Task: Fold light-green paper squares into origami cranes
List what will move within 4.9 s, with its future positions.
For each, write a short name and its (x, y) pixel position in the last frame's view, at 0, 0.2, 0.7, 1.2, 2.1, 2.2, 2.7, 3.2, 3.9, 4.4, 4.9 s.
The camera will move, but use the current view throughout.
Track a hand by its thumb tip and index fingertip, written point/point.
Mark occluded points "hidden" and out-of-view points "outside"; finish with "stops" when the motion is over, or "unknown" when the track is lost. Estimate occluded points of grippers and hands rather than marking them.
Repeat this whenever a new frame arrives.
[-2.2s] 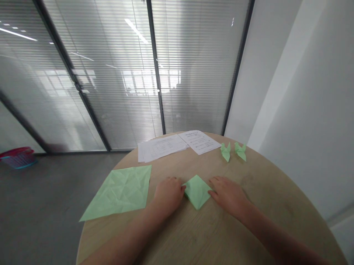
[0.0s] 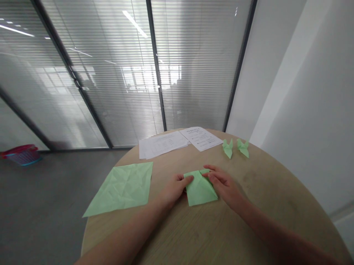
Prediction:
light-green paper being folded: (200, 188) (200, 189) (197, 182) (194, 181) (195, 182) (197, 186) (204, 177) (205, 182) (204, 183) (202, 185) (204, 177)
left hand: (196, 177)/(194, 187) (197, 178)/(194, 189) (196, 178)/(196, 182) (196, 179)/(196, 178) (191, 177)/(194, 180) (194, 181)/(196, 185) (191, 175)/(193, 167) (194, 184)/(199, 182) (199, 183)/(196, 185) (197, 180)/(193, 166) (203, 184)/(199, 188)
right hand: (206, 177)/(202, 177) (202, 182)/(202, 177) (202, 182)/(204, 162) (202, 185)/(200, 168) (207, 173)/(202, 166) (204, 176)/(198, 173) (207, 174)/(204, 170) (205, 177)/(202, 173) (203, 181)/(199, 177) (200, 184)/(197, 179) (203, 176)/(202, 174)

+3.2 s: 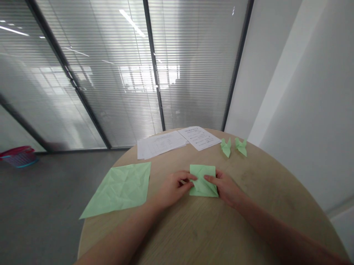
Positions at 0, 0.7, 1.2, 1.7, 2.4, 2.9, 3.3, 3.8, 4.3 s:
light-green paper being folded: (203, 181) (202, 183) (200, 184) (202, 177) (204, 173) (200, 180) (197, 184) (197, 189) (199, 190)
left hand: (192, 184)/(197, 182) (197, 182)/(194, 185) (195, 180)/(192, 166) (201, 184)/(197, 188) (206, 197)/(202, 203) (192, 175)/(192, 165) (192, 177)/(193, 165) (191, 177)/(193, 172) (195, 180)/(194, 181)
right hand: (203, 177)/(200, 173) (201, 181)/(197, 177) (198, 183)/(195, 179) (201, 176)/(200, 174) (205, 171)/(204, 170) unknown

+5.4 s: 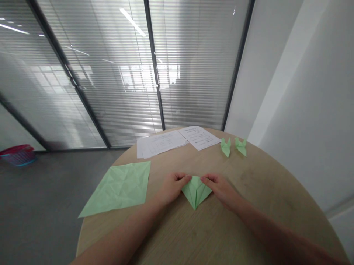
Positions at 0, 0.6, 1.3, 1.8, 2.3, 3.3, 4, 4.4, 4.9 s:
light-green paper being folded: (196, 190) (194, 189) (196, 195) (198, 192) (196, 190) (198, 187) (196, 183) (196, 180) (194, 183)
left hand: (192, 176)/(189, 189) (189, 175)/(186, 187) (193, 182)/(189, 190) (192, 180)/(186, 189) (191, 178)/(185, 188) (187, 173)/(189, 169) (187, 172)/(186, 173) (183, 172)/(188, 171) (190, 175)/(190, 171)
right hand: (199, 178)/(199, 185) (202, 178)/(205, 186) (199, 181)/(203, 189) (200, 179)/(202, 185) (198, 177)/(200, 187) (202, 173)/(204, 182) (200, 177)/(199, 178) (202, 175)/(207, 173) (197, 182)/(201, 175)

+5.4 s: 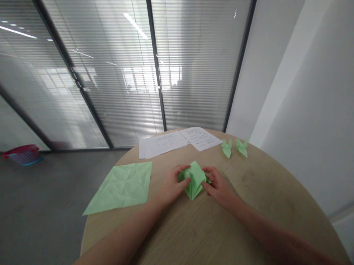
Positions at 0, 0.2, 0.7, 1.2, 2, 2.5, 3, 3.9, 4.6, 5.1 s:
light-green paper being folded: (194, 180) (195, 179) (197, 177) (196, 180) (202, 188) (200, 186) (194, 183) (199, 186) (198, 199) (197, 218)
left hand: (188, 180)/(190, 168) (188, 181)/(191, 166) (183, 182)/(193, 168) (185, 178)/(193, 170) (195, 177)/(200, 175) (189, 180)/(194, 176) (185, 167)/(188, 176) (196, 179)/(195, 174) (196, 187)/(190, 187) (197, 182)/(192, 190)
right hand: (201, 184)/(201, 173) (206, 183)/(202, 171) (206, 177)/(203, 169) (204, 179)/(202, 171) (203, 176)/(204, 176) (204, 176)/(206, 177) (206, 180)/(196, 179) (201, 179)/(196, 173) (196, 189)/(195, 194) (193, 209)/(196, 213)

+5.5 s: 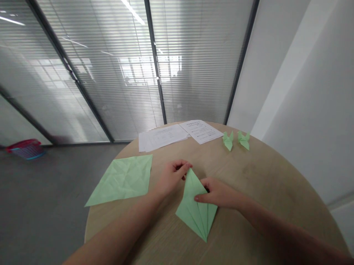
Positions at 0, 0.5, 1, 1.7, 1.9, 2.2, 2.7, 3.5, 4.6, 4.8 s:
light-green paper being folded: (197, 206) (195, 186) (194, 176) (193, 177) (195, 179) (196, 182) (196, 182) (194, 195) (201, 180) (198, 182)
left hand: (191, 164)/(191, 168) (194, 175)/(192, 180) (194, 171)/(194, 173) (193, 170)/(193, 174) (195, 173)/(195, 176) (198, 175)/(197, 182) (196, 174)/(194, 180) (197, 175)/(194, 183) (196, 174)/(197, 179) (193, 174)/(193, 170)
right hand: (196, 201)/(195, 202) (194, 188)/(192, 183) (197, 178)/(199, 174) (202, 173)/(199, 171) (200, 175)/(200, 175) (197, 177)/(201, 168) (196, 181)/(198, 186) (193, 188)/(200, 192) (198, 175)/(204, 180) (197, 176)/(200, 180)

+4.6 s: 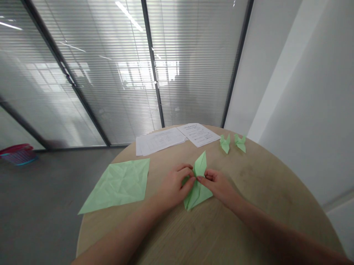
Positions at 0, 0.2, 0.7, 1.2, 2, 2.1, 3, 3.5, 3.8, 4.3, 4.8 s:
light-green paper being folded: (199, 184) (196, 186) (198, 187) (197, 186) (197, 182) (197, 182) (197, 179) (194, 176) stops
left hand: (194, 178)/(194, 182) (191, 178)/(191, 174) (196, 181)/(193, 182) (196, 177)/(190, 186) (192, 178)/(189, 170) (192, 178)/(189, 170) (192, 177)/(195, 179) (193, 169)/(190, 169) (197, 172)/(193, 174) (191, 167)/(194, 172) (196, 175)/(190, 175)

